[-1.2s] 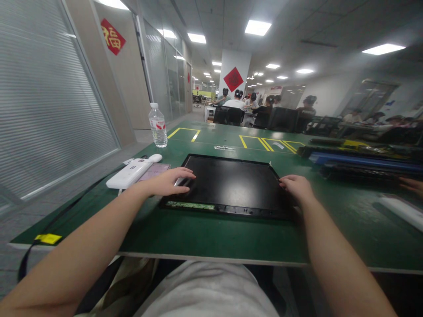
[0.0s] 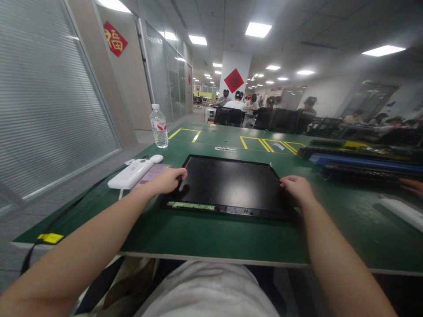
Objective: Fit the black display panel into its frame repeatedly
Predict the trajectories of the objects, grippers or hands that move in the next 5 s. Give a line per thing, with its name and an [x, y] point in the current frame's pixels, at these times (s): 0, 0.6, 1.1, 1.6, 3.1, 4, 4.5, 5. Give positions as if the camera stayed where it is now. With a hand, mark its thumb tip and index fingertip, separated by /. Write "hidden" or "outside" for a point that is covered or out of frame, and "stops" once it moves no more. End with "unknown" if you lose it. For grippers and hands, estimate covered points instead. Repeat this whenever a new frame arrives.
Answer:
left hand: [175, 183]/[182, 182] [175, 183]/[180, 183] [176, 184]/[179, 183] [175, 182]/[185, 183] [176, 179]/[185, 173] [177, 180]/[188, 167] [184, 173]/[186, 162] [188, 177]/[187, 166]

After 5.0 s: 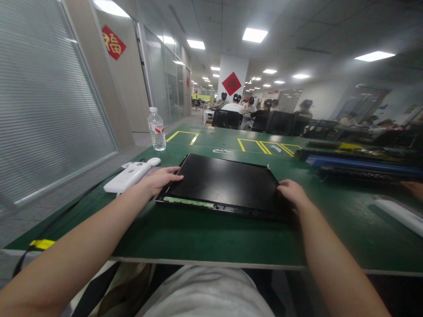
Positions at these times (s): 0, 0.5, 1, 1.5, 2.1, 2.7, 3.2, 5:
black display panel: [227, 180] [228, 183] [226, 181] [226, 181] [226, 173] [227, 169] [237, 163] hidden
left hand: [185, 180]/[185, 169] [186, 182]/[187, 172] [185, 178]/[184, 168] [184, 177]/[184, 167] [183, 167]/[186, 154] [183, 167]/[185, 150] [175, 161]/[180, 146] [190, 190]/[187, 179]
right hand: [279, 188]/[278, 185] [278, 188]/[278, 185] [277, 187]/[276, 185] [277, 188]/[276, 185] [276, 179]/[273, 181] [278, 177]/[276, 174] [301, 166]/[287, 163] unknown

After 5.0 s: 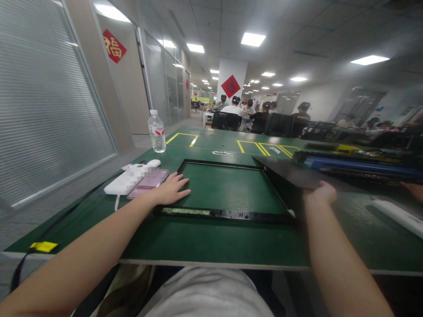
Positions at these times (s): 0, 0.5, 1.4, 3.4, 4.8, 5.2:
black display panel: hidden [290, 173] [285, 173] [242, 166] [217, 172] [219, 173]
left hand: [190, 191]/[187, 181] [190, 191]/[188, 180] [191, 192]/[189, 181] [172, 159]/[178, 158] [171, 160]/[173, 154] [174, 163]/[175, 156]

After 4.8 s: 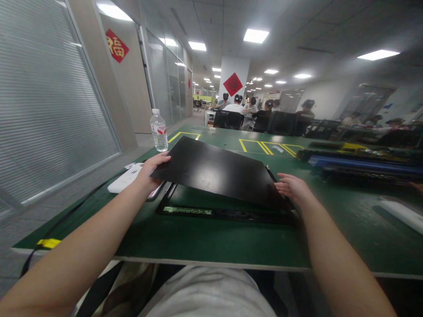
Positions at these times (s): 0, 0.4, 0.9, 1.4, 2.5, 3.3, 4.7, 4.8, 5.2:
black display panel: [219, 171] [221, 172] [222, 173] [223, 174] [225, 178] stops
right hand: [280, 182]/[276, 175] [280, 181]/[278, 177] [282, 182]/[279, 177] [282, 182]/[279, 179] [283, 184]/[280, 181] [282, 184]/[279, 183] stops

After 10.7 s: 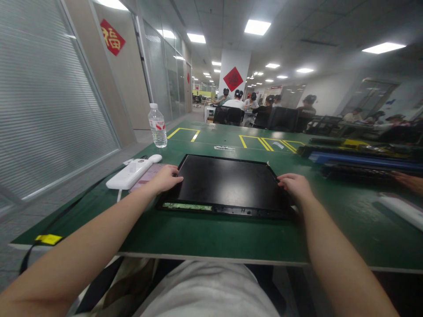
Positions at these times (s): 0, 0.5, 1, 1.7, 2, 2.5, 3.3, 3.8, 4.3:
left hand: [185, 180]/[180, 180] [183, 179]/[181, 179] [185, 179]/[181, 180] [186, 180]/[181, 181] [186, 180]/[182, 182] [187, 182]/[187, 176] [193, 202]/[203, 188] stops
right hand: [283, 183]/[277, 180] [283, 183]/[277, 180] [282, 182]/[277, 180] [282, 182]/[277, 180] [281, 182]/[277, 180] [282, 183]/[277, 181] [273, 186]/[266, 179] stops

